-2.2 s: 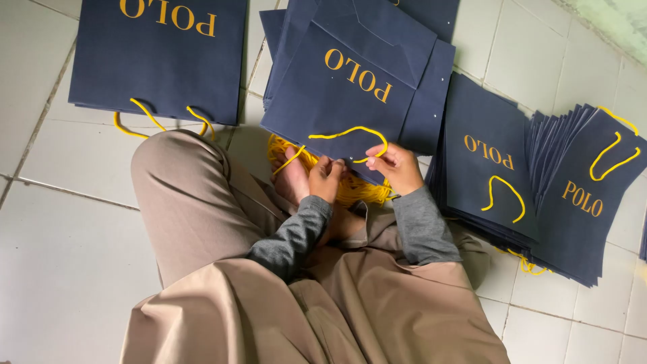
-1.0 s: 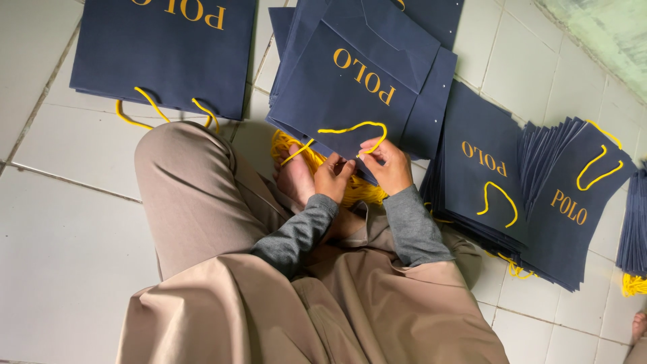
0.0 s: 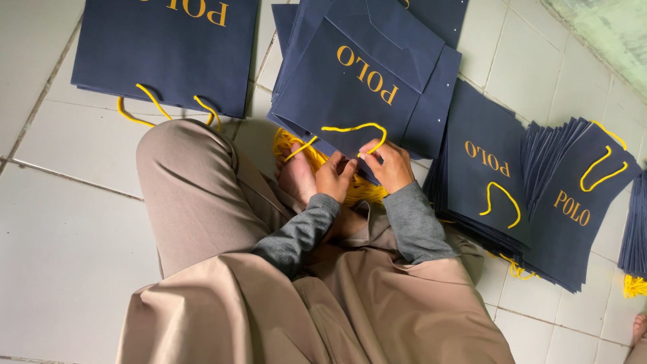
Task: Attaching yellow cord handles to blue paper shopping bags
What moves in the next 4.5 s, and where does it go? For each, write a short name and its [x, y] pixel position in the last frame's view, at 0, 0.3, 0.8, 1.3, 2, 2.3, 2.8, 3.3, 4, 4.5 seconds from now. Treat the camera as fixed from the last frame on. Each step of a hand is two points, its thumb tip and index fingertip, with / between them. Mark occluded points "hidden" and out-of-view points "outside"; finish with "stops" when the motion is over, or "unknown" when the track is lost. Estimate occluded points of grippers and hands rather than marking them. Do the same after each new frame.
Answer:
right hand: [363, 154]/[361, 148] [362, 156]/[363, 137] [363, 154]/[365, 136] [360, 159]/[350, 139] [361, 154]/[357, 131] [357, 152]/[347, 134] [359, 171]/[365, 130] [363, 155]/[362, 145] [364, 151]/[369, 152] [359, 163]/[366, 150]

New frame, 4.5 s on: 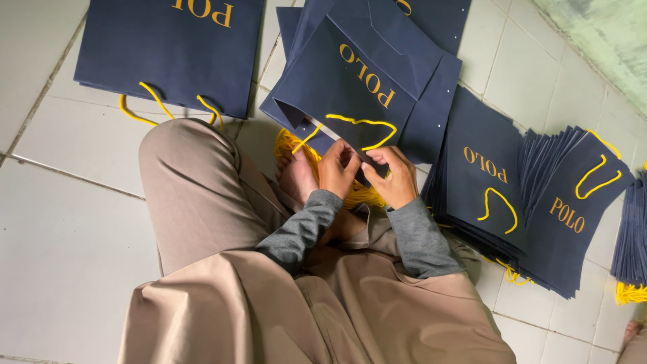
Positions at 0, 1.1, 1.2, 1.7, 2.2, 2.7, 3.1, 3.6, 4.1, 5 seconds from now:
navy POLO paper bag: [364, 82] [364, 80] [364, 80] [372, 74] [380, 69] [381, 76] [381, 76] [388, 76] [402, 85] [402, 85]
yellow cord handle: [368, 121] [364, 116] [364, 116] [367, 107] [383, 120] [363, 136] [363, 138] [368, 138] [361, 136] [358, 130]
left hand: [356, 154]/[353, 152] [362, 150]/[357, 148] [362, 150]/[356, 148] [369, 174]/[367, 170] [380, 218]/[381, 210] [372, 194]/[370, 188] [368, 172]/[364, 161] [364, 165]/[368, 149] [357, 181]/[358, 191] [348, 165]/[346, 162]
right hand: [362, 166]/[368, 152] [370, 153]/[368, 146] [370, 152]/[368, 146] [395, 142]/[392, 137] [410, 141]/[408, 136] [378, 187]/[375, 170] [377, 194]/[377, 193] [376, 207]/[376, 208] [382, 191]/[385, 189] [358, 161]/[361, 154]

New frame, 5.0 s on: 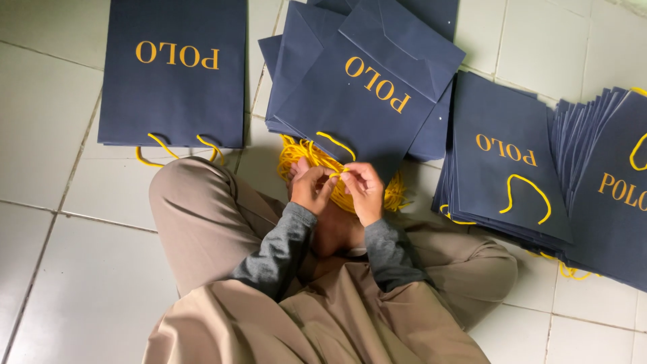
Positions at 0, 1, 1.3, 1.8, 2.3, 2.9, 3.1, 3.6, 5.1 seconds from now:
left hand: [334, 179]/[333, 176] [333, 176]/[328, 173] [334, 178]/[335, 172] [334, 174]/[332, 173] [332, 173]/[331, 175] [335, 175]/[334, 175] [333, 174]/[332, 174] [346, 185]/[341, 177] [326, 163]/[324, 159]
right hand: [344, 173]/[345, 166] [340, 180]/[341, 174] [344, 178]/[344, 171] [346, 179]/[346, 175] [357, 178]/[342, 174] [344, 182]/[345, 175] [345, 178]/[343, 173] [347, 182]/[347, 176] [335, 184]/[343, 168]

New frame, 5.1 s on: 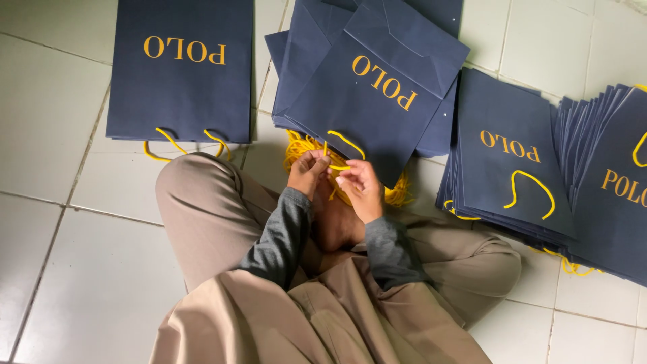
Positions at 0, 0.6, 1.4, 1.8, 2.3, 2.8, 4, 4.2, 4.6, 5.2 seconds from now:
yellow cord handle: [349, 143] [324, 146] [322, 152] [323, 154] [324, 151] [319, 153] [320, 152] [321, 154] [320, 154] [328, 153]
left hand: [330, 157]/[328, 153] [321, 155]/[320, 151] [321, 155]/[321, 149] [317, 153]/[316, 151] [324, 157]/[320, 149] [315, 153]/[313, 150] [312, 152]/[311, 152] [316, 153]/[315, 152] [314, 154]/[313, 153] [323, 164]/[320, 163]
right hand: [340, 178]/[348, 162] [329, 150]/[327, 146] [327, 151]/[326, 144] [329, 151]/[326, 150] [327, 150]/[326, 144] [326, 156]/[316, 143] [333, 151]/[321, 147] [329, 152]/[326, 147] [336, 151]/[322, 152] [333, 148]/[332, 148]

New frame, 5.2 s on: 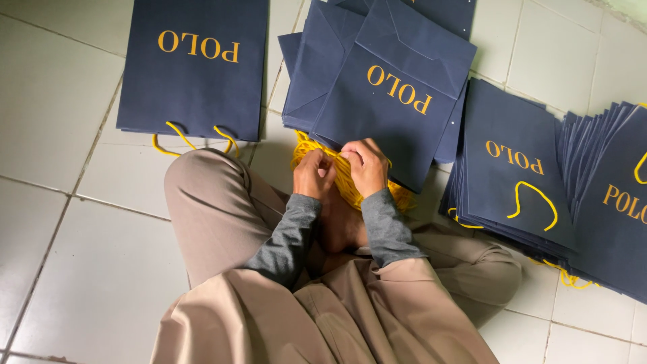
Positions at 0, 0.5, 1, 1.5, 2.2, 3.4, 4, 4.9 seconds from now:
navy POLO paper bag: [395, 96] [395, 96] [393, 97] [393, 97] [394, 98] [481, 71] [405, 76] [405, 76]
yellow cord handle: [338, 155] [354, 150] [359, 150] [377, 130] [394, 125] hidden hidden hidden
left hand: [332, 165]/[329, 164] [332, 169]/[326, 161] [343, 174]/[344, 145] [341, 174]/[341, 144] [353, 180]/[362, 169] [358, 175]/[358, 154] [332, 159]/[329, 149] [312, 153]/[314, 145]
right hand: [343, 150]/[343, 149] [350, 156]/[349, 152] [363, 156]/[365, 151] [390, 143]/[388, 132] [408, 146]/[405, 150] [445, 136]/[457, 120] [377, 171]/[380, 162] [372, 183]/[370, 172]

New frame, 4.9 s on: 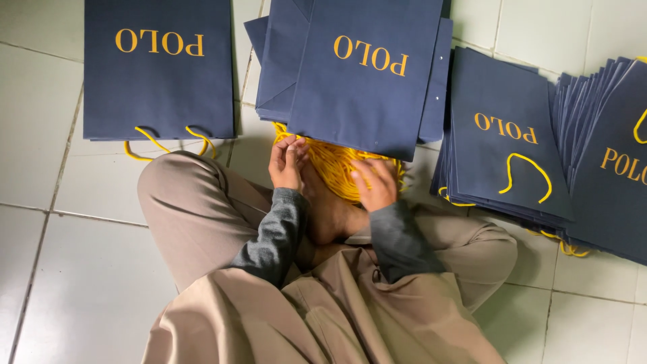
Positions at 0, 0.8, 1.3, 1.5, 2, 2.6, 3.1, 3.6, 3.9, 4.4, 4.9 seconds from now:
yellow cord handle: [308, 145] [357, 164] [346, 170] [347, 178] [350, 173] [356, 170] [353, 175] [396, 218] [380, 196] [384, 179] [346, 176]
left hand: [291, 146]/[293, 138] [328, 160]/[331, 155] [341, 171]/[338, 172] [351, 180]/[349, 172] [346, 173]/[345, 173] [343, 169]/[343, 162] [358, 174]/[354, 169] [350, 182]/[361, 177] [378, 212]/[384, 198] [332, 169]/[330, 164] [346, 176]/[342, 170]
right hand: [356, 171]/[353, 160] [392, 170]/[394, 163] [387, 172]/[390, 159] [343, 184]/[355, 160] [353, 179]/[354, 168] [379, 171]/[381, 164] [353, 177]/[358, 167] [451, 149]/[465, 137] [384, 166]/[392, 152] [470, 170]/[479, 166] [371, 174]/[373, 165]

